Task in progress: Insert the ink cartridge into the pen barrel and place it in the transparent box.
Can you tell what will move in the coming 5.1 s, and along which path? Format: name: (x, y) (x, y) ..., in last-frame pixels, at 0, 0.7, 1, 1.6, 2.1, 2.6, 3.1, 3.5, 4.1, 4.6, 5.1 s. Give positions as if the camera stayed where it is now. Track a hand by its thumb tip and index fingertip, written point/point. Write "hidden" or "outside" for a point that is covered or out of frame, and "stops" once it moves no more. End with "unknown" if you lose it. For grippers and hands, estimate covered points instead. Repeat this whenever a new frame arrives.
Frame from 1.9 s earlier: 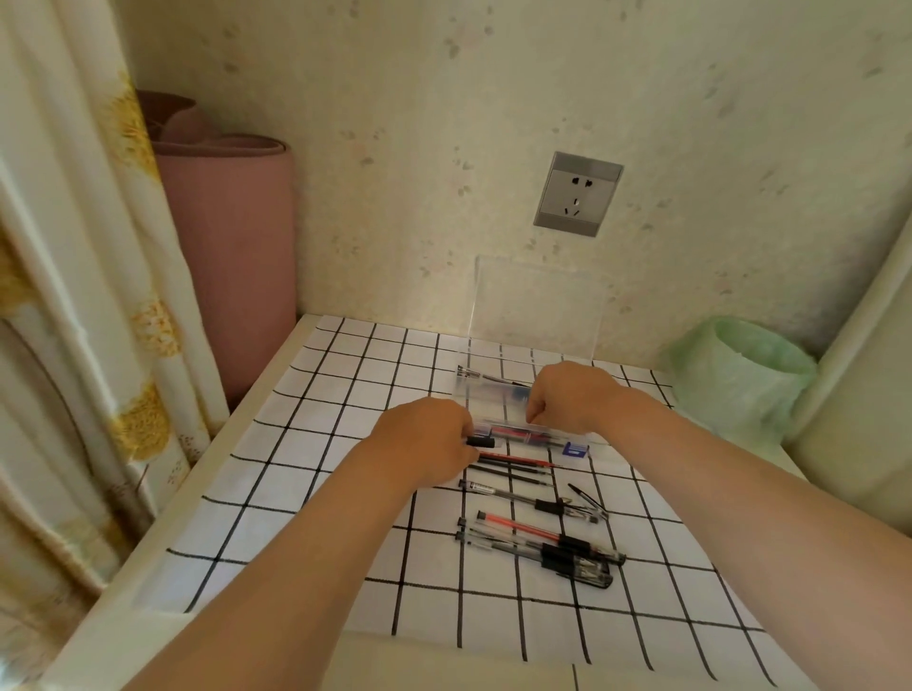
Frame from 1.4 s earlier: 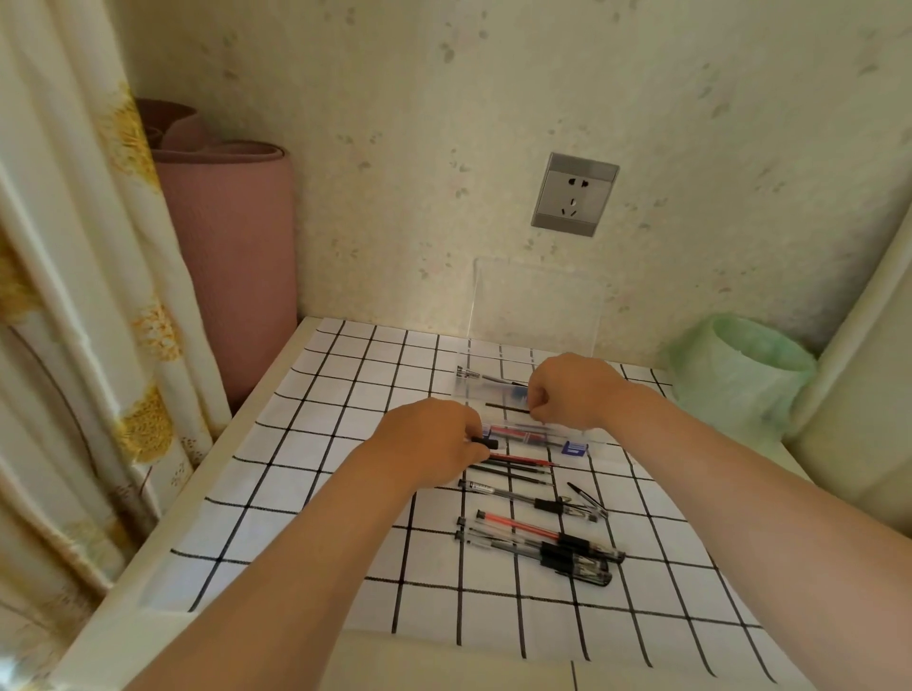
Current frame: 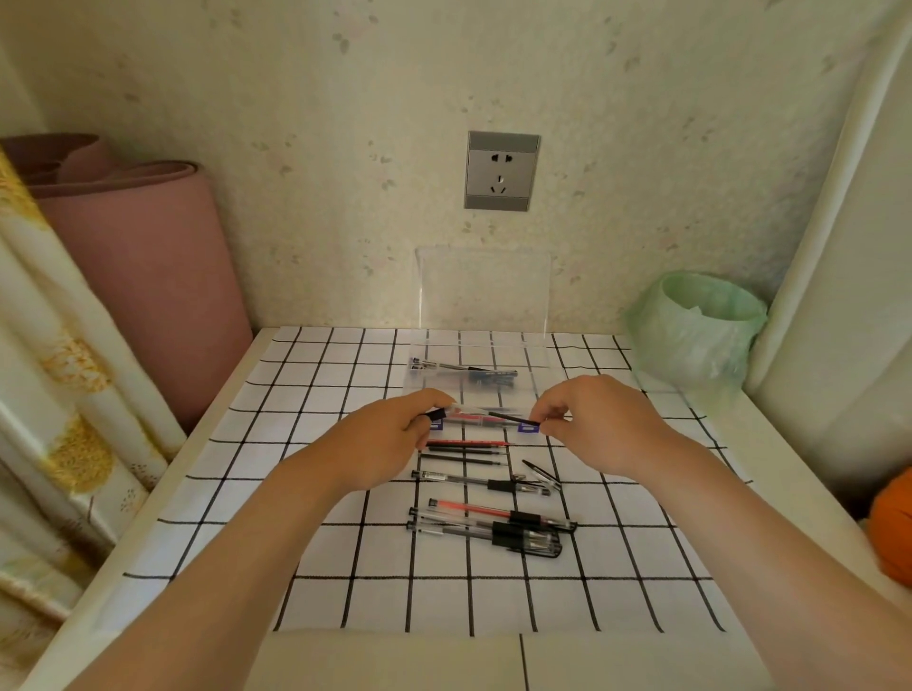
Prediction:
clear pen with black grip: (430, 416) (427, 432) (447, 437) (448, 439) (444, 452) (439, 456) (440, 456) (446, 451) (453, 446) (452, 431) (449, 424)
thin ink cartridge: (496, 416) (487, 428) (483, 433) hidden hidden hidden hidden hidden hidden hidden hidden
small silver pen tip: hidden hidden hidden hidden hidden hidden (494, 454) (481, 451) (472, 447) (481, 433) (488, 427)
left hand: (423, 411)/(455, 403) (427, 433)/(460, 421) (450, 435)/(492, 419) (451, 435)/(486, 420) (445, 452)/(476, 445) (454, 458)/(473, 457) (454, 460)/(476, 460) (458, 455)/(480, 453) (464, 447)/(469, 453) (468, 438)/(480, 438) (471, 432)/(487, 421)
right hand: (544, 416)/(528, 416) (537, 424)/(522, 425) (496, 437)/(488, 413) (523, 470)/(513, 468) (512, 468)/(505, 471) (518, 472)/(502, 471) (499, 458)/(486, 449) (487, 454)/(477, 443) (473, 448)/(471, 439) (479, 439)/(486, 438) (489, 408)/(494, 436)

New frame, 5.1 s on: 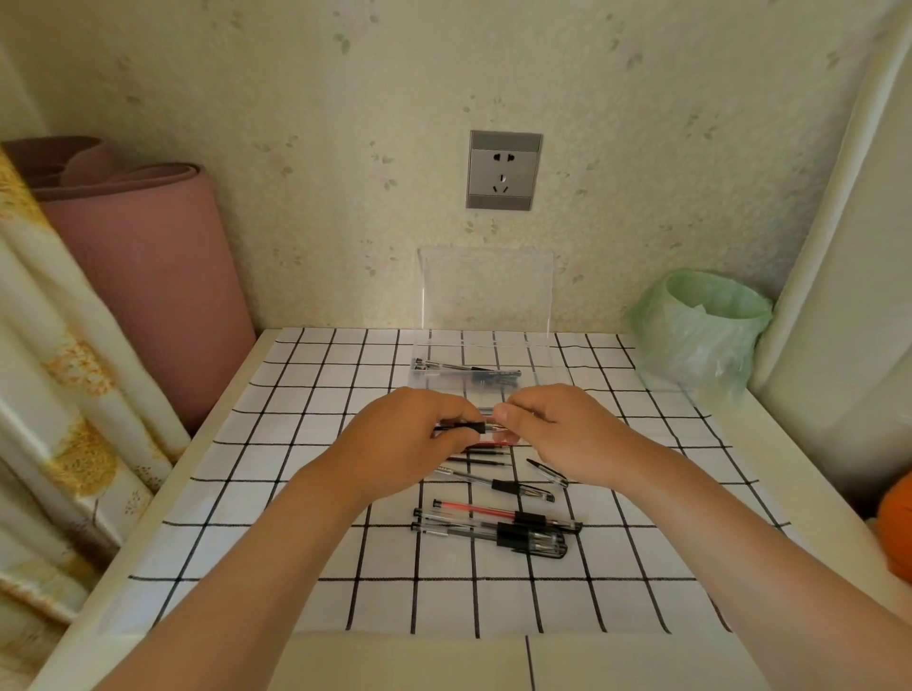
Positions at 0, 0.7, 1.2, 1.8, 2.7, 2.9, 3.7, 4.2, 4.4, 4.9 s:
clear pen with black grip: (453, 425) (452, 427) (442, 429) (447, 430) (451, 435) (479, 396) (461, 367) stops
clear pen with black grip: (489, 482) (489, 482) (489, 482) (489, 482) (489, 482) (489, 482) (489, 482) (489, 482) (489, 482) (478, 457)
clear pen cap with black clip: (547, 472) (547, 472) (521, 452) (504, 430) hidden hidden hidden hidden hidden hidden
left hand: (475, 433)/(491, 422) (472, 433)/(482, 429) (455, 433)/(464, 429) (461, 437)/(471, 437) (453, 444)/(469, 432) (438, 413)/(441, 363) (422, 426)/(425, 405) (452, 449)/(469, 432) (451, 467)/(476, 447) (474, 458)/(471, 470)
right hand: (492, 409)/(498, 437) (491, 439)/(490, 433) (529, 452)/(523, 456) (494, 432)/(482, 426) (470, 440)/(454, 430) (512, 402)/(500, 402) (510, 371)/(487, 358) (496, 442)/(477, 441) (507, 497)/(497, 476) (507, 455)/(489, 453)

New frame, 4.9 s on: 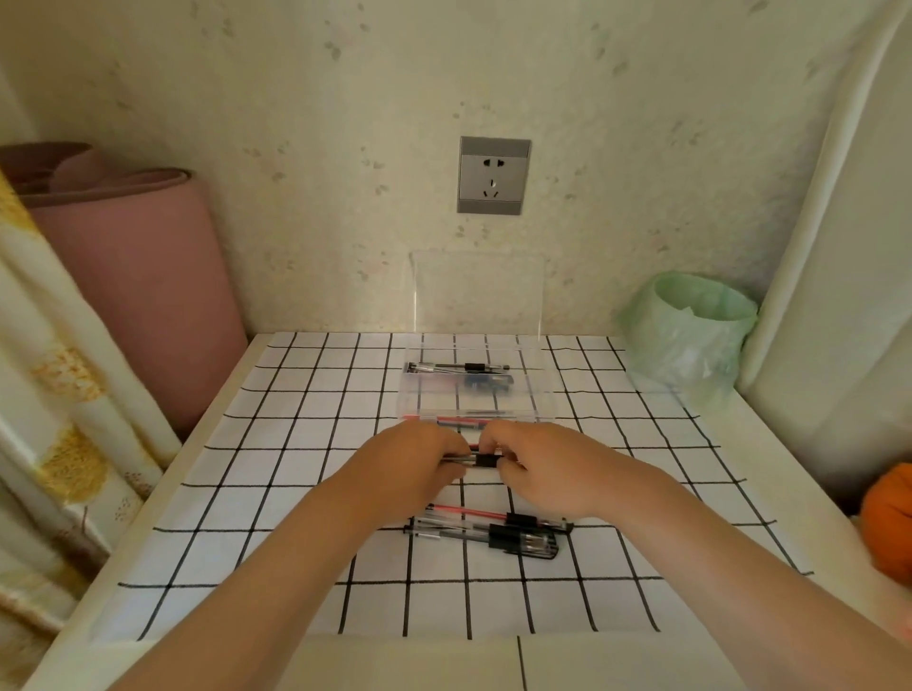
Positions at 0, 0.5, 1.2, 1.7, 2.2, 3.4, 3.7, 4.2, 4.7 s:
clear pen with black grip: (470, 459) (455, 458) (428, 462) (454, 463) (460, 446) (456, 443) (464, 448) (422, 440) (442, 427)
left hand: (466, 460)/(464, 472) (464, 459)/(468, 473) (443, 470)/(450, 458) (461, 470)/(465, 475) (469, 444)/(473, 450) (465, 437)/(461, 448) (464, 433)/(457, 457) (429, 437)/(429, 445) (461, 433)/(468, 423)
right hand: (498, 456)/(481, 455) (476, 459)/(484, 474) (529, 477)/(506, 484) (494, 459)/(476, 442) (488, 443)/(495, 451) (483, 443)/(478, 431) (486, 447)/(490, 439) (511, 438)/(510, 437) (506, 434)/(503, 437)

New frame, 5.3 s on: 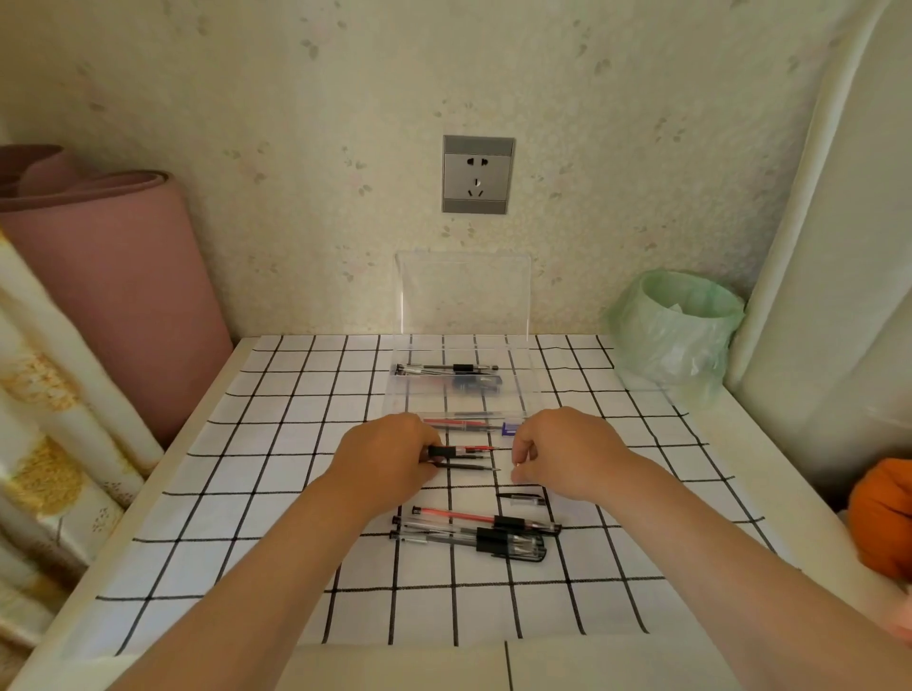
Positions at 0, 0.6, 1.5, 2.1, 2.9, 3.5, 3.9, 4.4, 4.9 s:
clear pen with black grip: (430, 452) (426, 432) (361, 433) (406, 429) (437, 452) (438, 455) (438, 455) (440, 458) (441, 450)
thin ink cartridge: hidden hidden (451, 388) (474, 430) (464, 449) hidden hidden hidden hidden
small silver pen tip: (519, 467) (519, 469) (519, 469) (519, 469) (519, 469) (518, 470) (475, 454) stops
left hand: (441, 455)/(443, 454) (442, 425)/(442, 427) (404, 412)/(420, 417) (417, 422)/(435, 435) (459, 451)/(468, 442) (458, 455)/(468, 464) (458, 457)/(469, 467) (462, 460)/(470, 462) (456, 456)/(466, 447)
right hand: (509, 469)/(513, 462) (482, 387)/(477, 392) (503, 394)/(486, 392) (524, 425)/(507, 427) (471, 456)/(451, 427) (518, 470)/(514, 470) (482, 459)/(481, 454) (468, 461)/(466, 455) (469, 453)/(471, 454)

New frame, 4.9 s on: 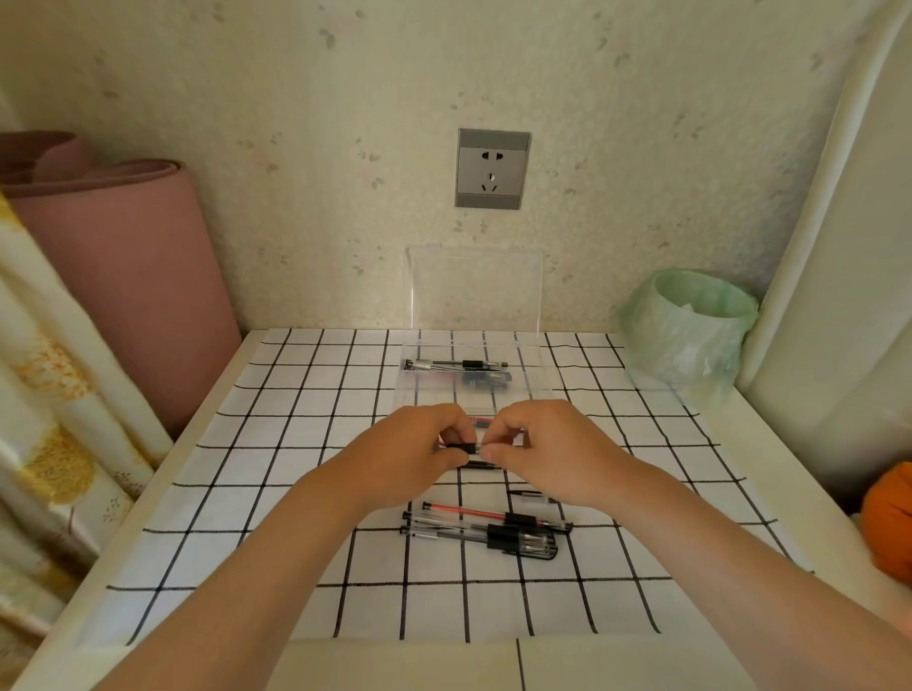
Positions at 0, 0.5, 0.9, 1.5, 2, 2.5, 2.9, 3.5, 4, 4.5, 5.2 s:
clear pen with black grip: (453, 446) (456, 444) (457, 447) (458, 447) (458, 446) (456, 453) (459, 453) (460, 444) (451, 447) (462, 345) (459, 363)
clear pen cap with black clip: (533, 496) (533, 496) (533, 496) (533, 496) (533, 496) (521, 487) (510, 453) (504, 437) (496, 449) hidden hidden
left hand: (468, 452)/(478, 443) (473, 450)/(483, 444) (471, 452)/(483, 447) (473, 452)/(483, 447) (471, 450)/(481, 443) (467, 455)/(475, 453) (470, 456)/(478, 455) (466, 444)/(466, 458) (460, 455)/(470, 447) (431, 425)/(440, 388) (440, 427)/(449, 388)
right hand: (482, 449)/(483, 450) (482, 440)/(488, 449) (481, 444)/(487, 453) (485, 453)/(488, 448) (484, 447)/(482, 448) (524, 497)/(522, 485) (512, 453)/(498, 452) (487, 445)/(477, 433) (471, 453)/(462, 456) (497, 345)/(487, 345) (501, 359)/(480, 359)

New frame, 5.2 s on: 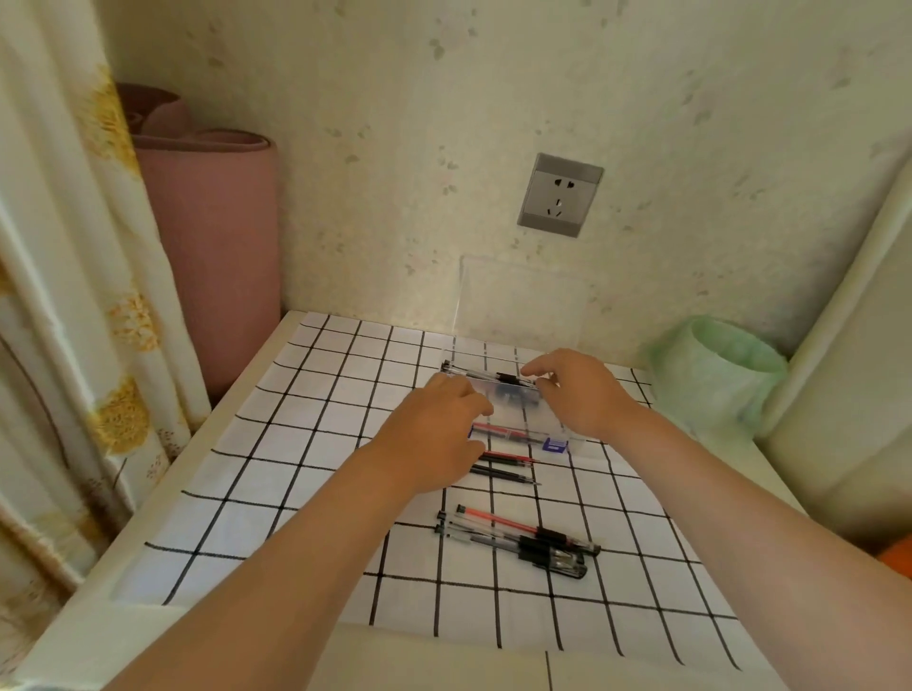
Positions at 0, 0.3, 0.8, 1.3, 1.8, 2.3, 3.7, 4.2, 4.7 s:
red-ink pen with black grip: (527, 529) (527, 529) (515, 511) (516, 460) (509, 427) (503, 430) (464, 437) (488, 457) (496, 451)
clear capped pen with black grip: (512, 539) (512, 539) (499, 518) (505, 511) stops
clear capped pen with black grip: (509, 550) (509, 550) (498, 527) stops
clear pen cap with black clip: (583, 546) (583, 546) hidden hidden hidden hidden (558, 497) hidden hidden
left hand: (487, 434)/(497, 397) (507, 492)/(515, 470) (483, 523)/(488, 494) (509, 477)/(510, 452) (512, 428)/(508, 436) (509, 432)/(512, 441) (472, 436)/(481, 442) (506, 468)/(514, 455) (508, 447)/(516, 445)
right hand: (544, 377)/(521, 374) (530, 502)/(521, 482) (536, 512)/(526, 495) (545, 467)/(536, 459) (535, 428)/(522, 429) (523, 432)/(524, 449) (571, 502)/(527, 463) (533, 462)/(517, 465) (530, 453)/(529, 463)

